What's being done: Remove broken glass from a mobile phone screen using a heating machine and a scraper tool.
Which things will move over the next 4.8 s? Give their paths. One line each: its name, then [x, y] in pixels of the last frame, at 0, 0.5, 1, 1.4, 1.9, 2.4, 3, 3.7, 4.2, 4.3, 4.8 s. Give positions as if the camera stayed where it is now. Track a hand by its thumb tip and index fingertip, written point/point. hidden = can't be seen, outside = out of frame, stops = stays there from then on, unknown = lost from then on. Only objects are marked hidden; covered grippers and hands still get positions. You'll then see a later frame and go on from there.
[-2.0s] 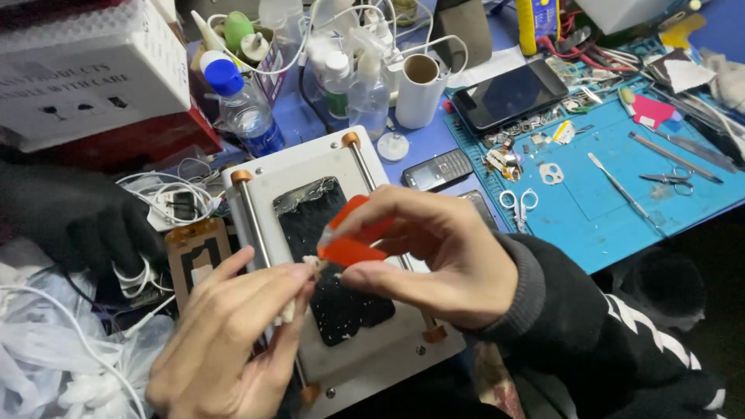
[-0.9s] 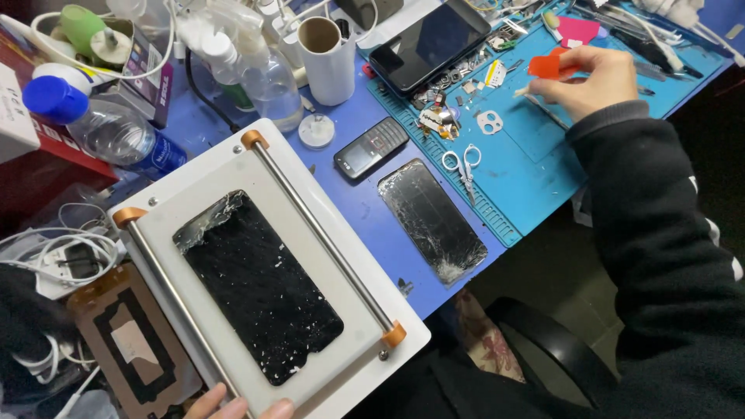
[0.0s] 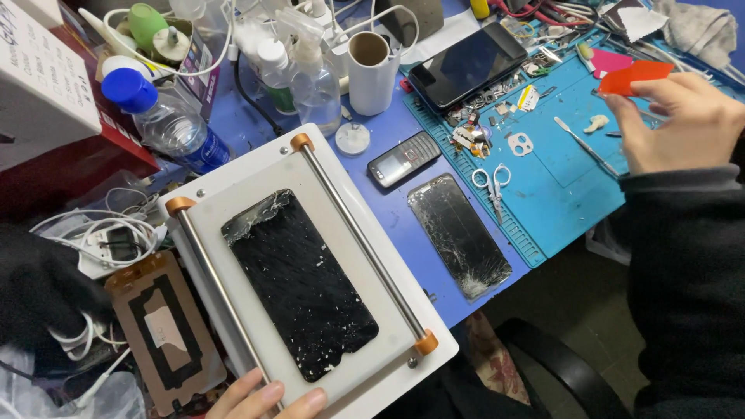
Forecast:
orange plastic scraper: [632, 79] [329, 357] [298, 391] outside [321, 409] [291, 392] [262, 365] [290, 198] [310, 193] [310, 193] [288, 195]
right hand: [609, 95]/[623, 86] [369, 378]/[345, 354] outside/[315, 416] outside outside/[293, 368] outside/[311, 385] [282, 399]/[256, 343] [297, 216]/[279, 202] [319, 216]/[295, 200] [314, 211]/[295, 195] [289, 212]/[270, 202]

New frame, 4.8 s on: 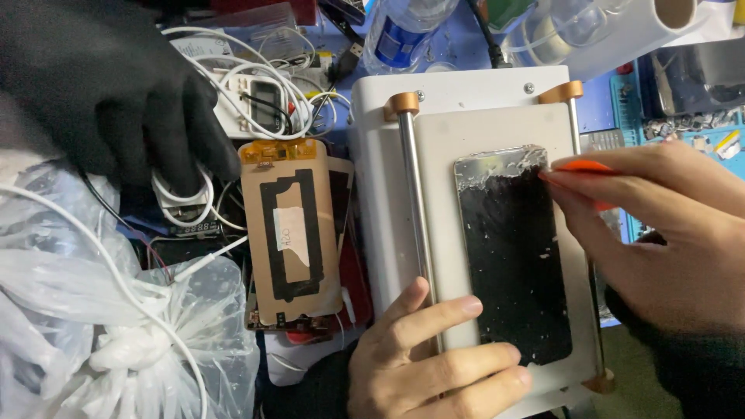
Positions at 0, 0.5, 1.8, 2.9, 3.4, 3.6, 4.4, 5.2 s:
orange plastic scraper: [582, 173] [562, 157] [574, 156] [578, 147] [589, 173] [595, 154] [615, 151] [585, 145]
left hand: [513, 386]/[520, 380] [517, 395]/[523, 387] [516, 399]/[527, 390] [520, 401]/[527, 393] [523, 405]/[531, 397] [519, 402]/[527, 394] [518, 397]/[523, 390] [516, 401]/[521, 394]
right hand: [551, 190]/[551, 170] [546, 177]/[546, 156] [550, 178]/[556, 154] [556, 169]/[561, 147] [562, 195]/[562, 172] [564, 169]/[574, 147] [574, 173]/[585, 153] [558, 164]/[567, 142]

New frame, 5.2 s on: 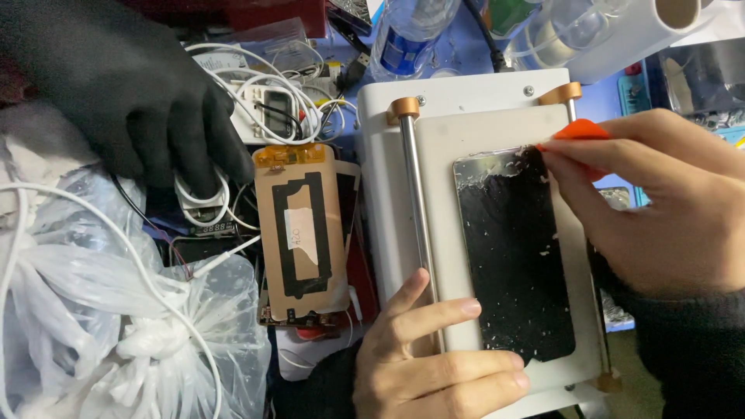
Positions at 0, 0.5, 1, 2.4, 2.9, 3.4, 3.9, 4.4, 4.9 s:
orange plastic scraper: [581, 139] [587, 145] [557, 144] [563, 155] [555, 155] [551, 147] [573, 155] [550, 142] [549, 153]
right hand: [554, 157]/[563, 135] [549, 176]/[553, 151] [549, 168]/[544, 144] [550, 178]/[543, 154] [544, 181]/[536, 155] [541, 160]/[540, 139] [544, 177]/[543, 158] [542, 168]/[534, 142] [542, 169]/[535, 148]

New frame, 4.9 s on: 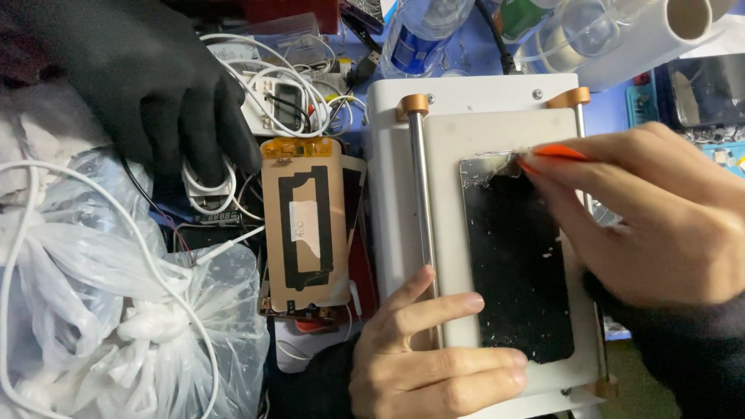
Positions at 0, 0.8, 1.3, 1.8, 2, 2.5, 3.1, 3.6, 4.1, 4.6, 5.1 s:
orange plastic scraper: [555, 154] [557, 174] [534, 149] [573, 152] [537, 154] [542, 148] [648, 118] [579, 150] [584, 148] [566, 156] [541, 152]
left hand: [508, 385]/[514, 373] [507, 393]/[520, 377] [507, 393]/[518, 376] [511, 389]/[516, 376] [498, 379]/[507, 362] [487, 414]/[502, 340] [486, 393]/[501, 348] [483, 403]/[505, 348] [484, 393]/[505, 351] [490, 395]/[506, 356] [495, 396]/[507, 356]
right hand: [548, 170]/[542, 148] [538, 202]/[533, 177] [527, 169]/[521, 146] [544, 172]/[538, 151] [533, 175]/[526, 152] [533, 169]/[530, 143] [566, 177]/[561, 154] [548, 168]/[544, 149] [557, 169]/[547, 155] [543, 177]/[539, 159] [533, 168]/[526, 149]

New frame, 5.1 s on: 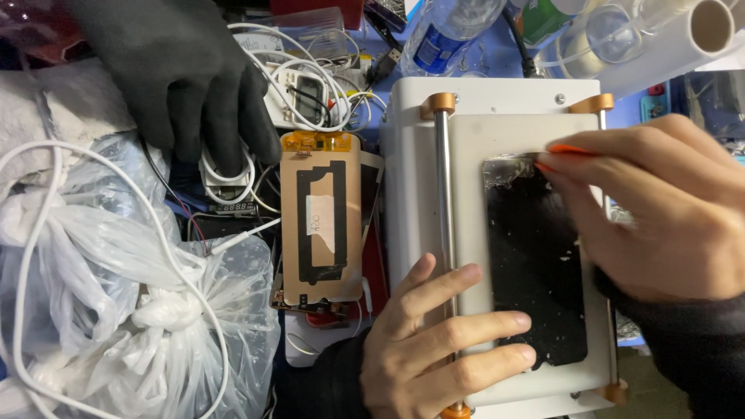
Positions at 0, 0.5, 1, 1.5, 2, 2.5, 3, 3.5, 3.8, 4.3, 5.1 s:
orange plastic scraper: [567, 152] [568, 160] [598, 151] [596, 163] [562, 170] [572, 176] [551, 161] [559, 169] [562, 170] [544, 157] [539, 147]
left hand: [514, 394]/[524, 355] [507, 393]/[524, 355] [514, 402]/[524, 357] [513, 397]/[528, 356] [509, 401]/[527, 353] [518, 410]/[523, 352] [509, 415]/[525, 356] [512, 406]/[527, 362] [512, 404]/[526, 364] [515, 395]/[525, 366] [520, 402]/[527, 367]
right hand: [557, 168]/[553, 148] [557, 179]/[550, 155] [565, 173]/[563, 151] [564, 184]/[561, 166] [561, 193]/[550, 165] [548, 191]/[546, 169] [550, 181]/[539, 157] [550, 190]/[545, 170] [550, 193]/[542, 170] [537, 179]/[535, 156] [534, 161]/[525, 142]

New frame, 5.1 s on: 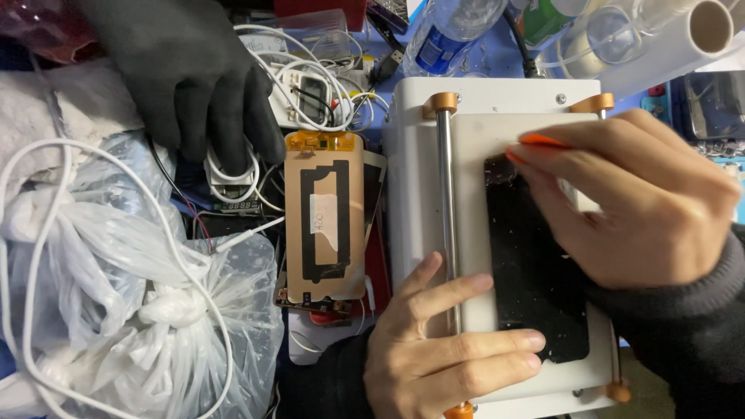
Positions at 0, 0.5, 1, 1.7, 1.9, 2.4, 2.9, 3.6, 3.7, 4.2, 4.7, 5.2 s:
orange plastic scraper: [540, 142] [537, 145] [542, 153] [546, 150] [558, 160] [542, 150] [547, 162] [555, 177] [539, 163] [550, 173] [525, 154] [552, 175]
left hand: [521, 394]/[527, 360] [515, 398]/[526, 358] [515, 391]/[523, 361] [513, 388]/[521, 356] [513, 393]/[525, 360] [513, 402]/[524, 360] [512, 395]/[526, 362] [509, 396]/[524, 364] [509, 397]/[525, 362] [517, 409]/[524, 359] [516, 403]/[525, 361] [505, 375]/[522, 362]
right hand: [535, 157]/[526, 137] [536, 161]/[530, 141] [537, 168]/[529, 149] [534, 168]/[532, 144] [543, 182]/[541, 158] [536, 164]/[533, 143] [541, 183]/[532, 160] [542, 194]/[538, 174] [528, 181]/[524, 159] [531, 188]/[530, 162] [518, 180]/[516, 154] [540, 203]/[537, 176]

